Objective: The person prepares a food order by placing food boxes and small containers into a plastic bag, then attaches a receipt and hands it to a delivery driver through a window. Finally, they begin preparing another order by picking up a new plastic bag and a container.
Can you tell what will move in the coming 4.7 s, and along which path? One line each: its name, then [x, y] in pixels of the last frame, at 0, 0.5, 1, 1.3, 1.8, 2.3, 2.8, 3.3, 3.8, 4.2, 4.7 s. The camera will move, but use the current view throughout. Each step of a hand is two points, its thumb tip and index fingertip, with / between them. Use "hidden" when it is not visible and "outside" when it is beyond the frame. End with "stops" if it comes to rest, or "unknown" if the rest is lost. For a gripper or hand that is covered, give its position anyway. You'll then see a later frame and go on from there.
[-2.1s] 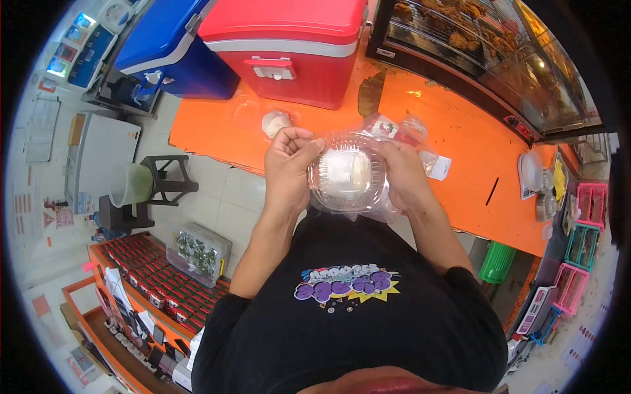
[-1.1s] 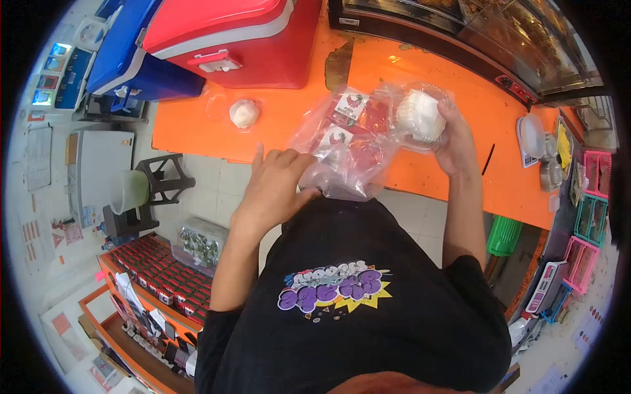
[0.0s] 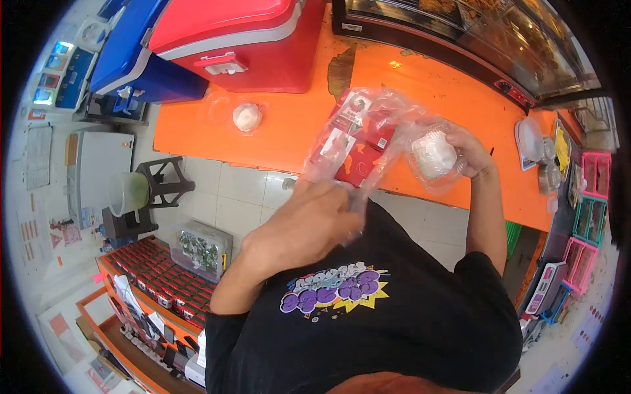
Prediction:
clear clamshell container of rice: [434, 154] [380, 172] [352, 108] stops
clear plastic bag: [355, 143] [359, 155] [346, 152] [323, 145] stops
left hand: [341, 229]/[343, 223] [358, 247]/[367, 238] [386, 246]/[396, 235] [232, 122]/[227, 118] [206, 124]/[196, 120] [244, 138]/[239, 131] [236, 131]/[237, 132] [240, 135]/[242, 135] [236, 131]/[241, 134] [234, 133]/[239, 130] [230, 133]/[233, 129]
right hand: [447, 131]/[421, 120] [375, 153]/[362, 153] [361, 106]/[359, 113] [388, 122]/[386, 132] [255, 87]/[262, 93] [257, 104]/[260, 102] [262, 108]/[259, 107] [265, 108]/[264, 107] [259, 111]/[257, 115] [260, 109]/[258, 112] [261, 104]/[256, 108]

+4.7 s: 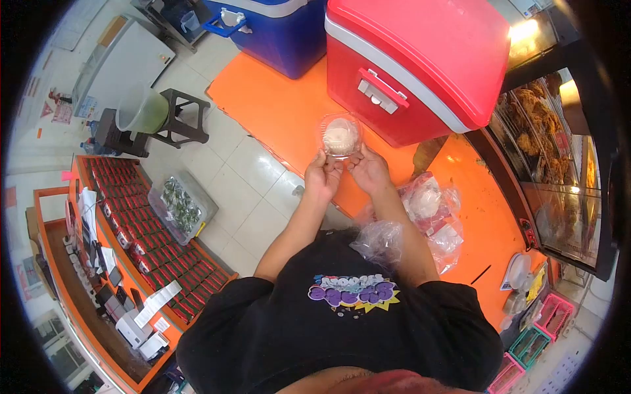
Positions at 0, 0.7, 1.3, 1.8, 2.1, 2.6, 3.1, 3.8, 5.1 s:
clear clamshell container of rice: [340, 137] [342, 149] [389, 170] [479, 278] [432, 285] [461, 275] [454, 284] [407, 266] [447, 275]
clear plastic bag: [416, 225] [416, 225] [416, 225] [428, 241] [412, 233] [436, 266] [435, 272] [435, 276] [447, 253]
left hand: [318, 144]/[325, 143] [321, 158]/[329, 161] [376, 170]/[360, 158] [409, 263]/[406, 237] [369, 260]/[367, 250] [423, 320]/[422, 319] [419, 340]/[417, 338] [419, 344]/[420, 341] [435, 305]/[441, 299]
right hand: [365, 139]/[359, 140] [367, 144]/[361, 154] [402, 167]/[403, 157] [492, 269]/[477, 246] [436, 265]/[420, 255] [462, 257]/[451, 244] [458, 263]/[441, 248] [411, 255]/[409, 234] [511, 241]/[516, 234]

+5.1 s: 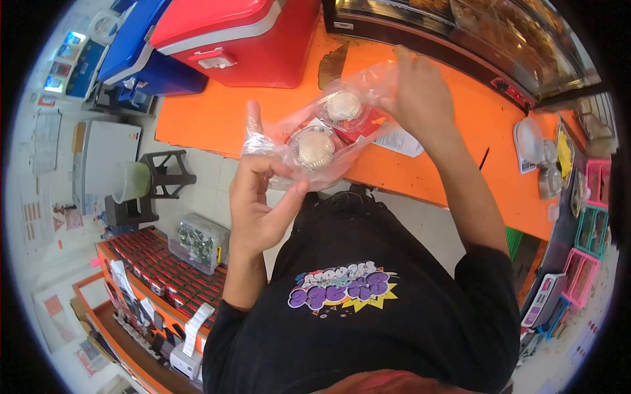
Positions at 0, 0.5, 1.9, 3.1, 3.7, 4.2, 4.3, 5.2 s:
clear clamshell container of rice: [342, 106] [342, 106] hidden hidden hidden [339, 100] [339, 97] [304, 86]
clear clamshell container of rice: [314, 148] [314, 148] hidden hidden hidden hidden [319, 148] [293, 154]
clear plastic bag: [330, 130] [333, 121] [333, 128] [332, 114] [343, 124] [334, 117] [334, 116] [298, 114]
red food box: [363, 120] [363, 120] [359, 141] hidden [374, 124] [364, 127] [368, 121] [346, 102]
red food box: [301, 136] hidden [335, 169] hidden [340, 162] [339, 159] [347, 157] [327, 155]
white paper receipt: [399, 142] [399, 142] [399, 142] [399, 142] [399, 142] [409, 132] [408, 128] [418, 133]
thin black stick: [484, 159] [484, 159] [484, 159] [484, 159] [484, 159] [484, 159] [484, 159] [408, 122]
left hand: [302, 182]/[282, 167] [255, 219]/[226, 167] [319, 136]/[315, 125] [358, 126]/[347, 104] [355, 111]/[350, 104] [328, 97]/[332, 87] [330, 87]/[328, 84] [273, 73]/[272, 76]
right hand: [401, 66]/[410, 56] [464, 63]/[456, 21] [349, 124]/[339, 104] [331, 109]/[329, 93] [395, 171]/[390, 165] [412, 147]/[409, 138] [410, 150]/[409, 140] [423, 126]/[419, 119]

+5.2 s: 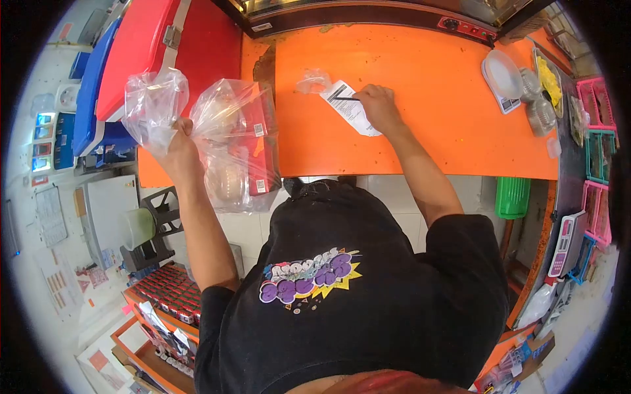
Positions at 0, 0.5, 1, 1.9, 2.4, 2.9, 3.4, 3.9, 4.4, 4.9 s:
clear clamshell container of rice: [219, 110] [217, 95] hidden hidden hidden [546, 227] hidden hidden hidden [554, 182]
clear clamshell container of rice: [226, 177] [224, 189] [225, 212] [431, 261] [538, 260] [562, 209] [572, 212] [561, 227] [558, 242] [550, 218]
clear plastic bag: [217, 141] [216, 136] [255, 131] [447, 240] [546, 250] [557, 213] [571, 216] [566, 221] [566, 224] [551, 201]
red food box: [255, 111] [272, 82] [351, 134] hidden hidden hidden hidden hidden [573, 203] [556, 179]
red food box: [257, 167] [275, 170] [295, 234] [461, 258] [528, 236] [553, 225] [556, 226] [558, 226] [561, 226] [555, 199]
thin black stick: [351, 98] [356, 86] stops
left hand: [176, 118]/[175, 122] [135, 75]/[151, 83] [190, 125]/[169, 53] [491, 191]/[480, 179] [565, 241]/[577, 232] [566, 200]/[568, 190] [582, 207]/[580, 199] [585, 207]/[583, 200] [589, 208]/[582, 208] [558, 175]/[559, 172]
right hand: [367, 98]/[360, 93] [269, 141]/[295, 103] [263, 168]/[267, 105] [420, 276]/[449, 262] [530, 266]/[549, 237] [547, 301]/[546, 300] [568, 292]/[566, 293] [567, 291]/[566, 290] [581, 289]/[579, 289] [585, 214]/[586, 213]

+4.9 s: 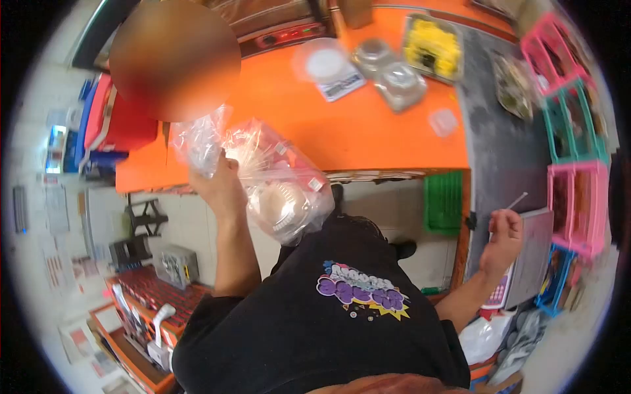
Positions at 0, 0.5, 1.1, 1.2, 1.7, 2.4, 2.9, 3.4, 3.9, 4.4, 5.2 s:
clear clamshell container of rice: [282, 205] [248, 141] hidden hidden hidden hidden hidden hidden hidden hidden hidden
clear plastic bag: [264, 179] [240, 138] [252, 122] stops
white zip tie: [516, 202] [320, 125] hidden hidden hidden hidden hidden [224, 118] stops
left hand: [218, 144]/[212, 140] [188, 116]/[184, 113] [213, 108]/[213, 102] [214, 107]/[212, 100] [218, 122]/[222, 121] [211, 120]/[210, 118] stops
right hand: [500, 209]/[503, 207] [326, 136]/[329, 134] [230, 127]/[233, 126] [228, 122]/[231, 121] [229, 128]/[232, 127] [225, 122]/[227, 119] [234, 123]/[237, 124] [223, 120]/[225, 117] [228, 113]/[230, 111] stops

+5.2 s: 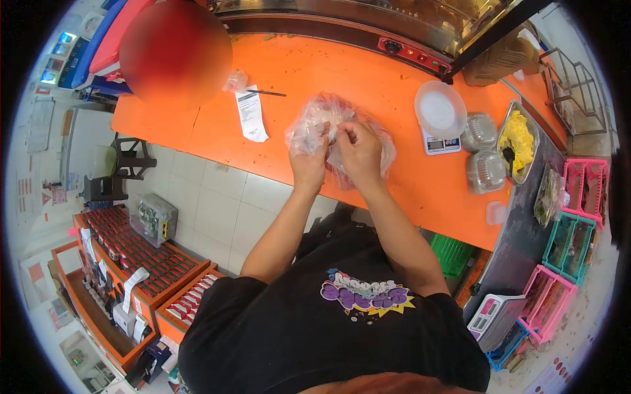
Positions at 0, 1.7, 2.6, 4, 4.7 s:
white paper receipt: [251, 114] [251, 105] [487, 202] [472, 371] [455, 365]
left hand: [326, 132]/[323, 120] [247, 113]/[240, 113] [449, 162]/[466, 139] [459, 361]/[466, 363] [457, 343]/[470, 340]
right hand: [341, 129]/[342, 126] [447, 202]/[451, 199] [436, 293]/[436, 294] [451, 354]/[449, 352] [481, 346]/[482, 339]

